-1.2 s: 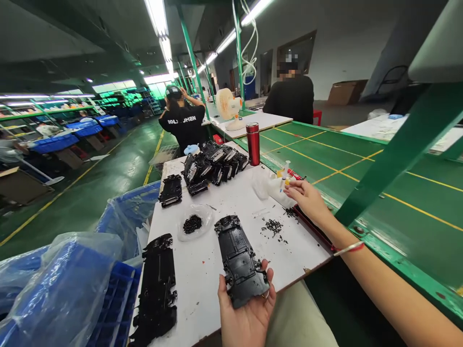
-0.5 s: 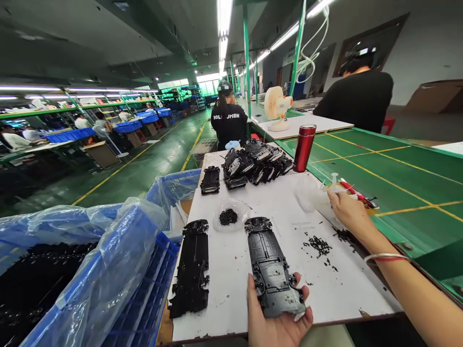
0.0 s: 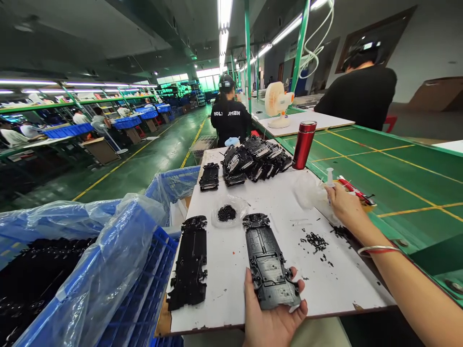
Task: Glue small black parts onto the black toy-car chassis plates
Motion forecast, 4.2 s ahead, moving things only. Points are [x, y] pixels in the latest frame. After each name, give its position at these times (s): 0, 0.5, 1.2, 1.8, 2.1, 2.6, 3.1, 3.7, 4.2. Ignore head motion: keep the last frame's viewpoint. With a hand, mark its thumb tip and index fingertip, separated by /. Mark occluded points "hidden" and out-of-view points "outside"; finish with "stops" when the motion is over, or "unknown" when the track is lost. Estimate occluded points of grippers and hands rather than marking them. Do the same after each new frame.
glue syringe with blue tip: [331, 185] [342, 190] [336, 244] [317, 281] [311, 293] [301, 282] [295, 276] [293, 274] [296, 270]
left hand: [250, 269]/[289, 269] [252, 267]/[287, 267] [255, 265]/[291, 268] [259, 264]/[293, 269] [260, 264]/[293, 266] [259, 267]/[299, 272] [259, 266]/[299, 270] [258, 269]/[297, 271] [260, 263]/[291, 264]
right hand: [326, 187]/[326, 193] [332, 194]/[333, 182] [333, 250]/[318, 245] outside outside outside outside outside outside

